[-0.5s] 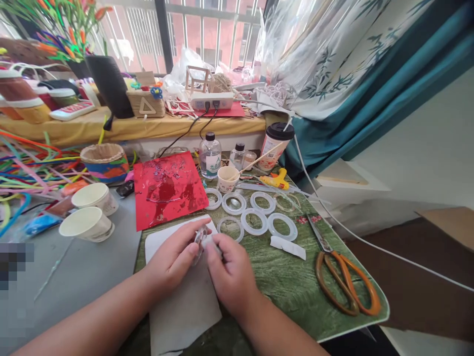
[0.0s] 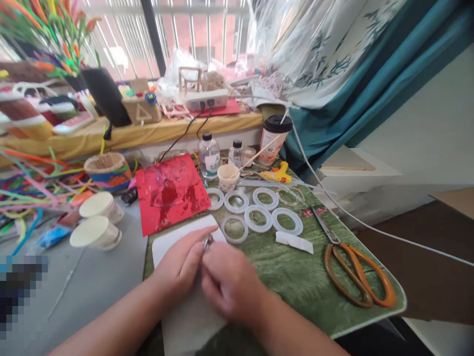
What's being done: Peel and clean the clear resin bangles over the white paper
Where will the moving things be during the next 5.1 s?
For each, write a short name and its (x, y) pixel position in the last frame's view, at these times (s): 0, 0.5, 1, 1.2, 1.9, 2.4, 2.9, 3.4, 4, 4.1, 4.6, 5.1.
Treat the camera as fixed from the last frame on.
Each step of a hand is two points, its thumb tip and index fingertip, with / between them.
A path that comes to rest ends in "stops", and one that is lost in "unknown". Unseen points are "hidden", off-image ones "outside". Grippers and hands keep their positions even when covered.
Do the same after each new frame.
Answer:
small sandpaper piece: (213, 245) (212, 247) (212, 248) (214, 241) (215, 245) (220, 236) (206, 256) (216, 246) (219, 242) (219, 242) (222, 239) (206, 254)
right hand: (206, 264)/(210, 278) (207, 262)/(208, 276) (210, 254)/(211, 269) (214, 243)/(212, 257) (214, 243)/(214, 258) (218, 237)/(216, 252) (207, 261)/(210, 276) (215, 247)/(214, 261) (208, 258)/(211, 274) (209, 257)/(211, 272) (217, 241)/(215, 255) (208, 259)/(213, 274)

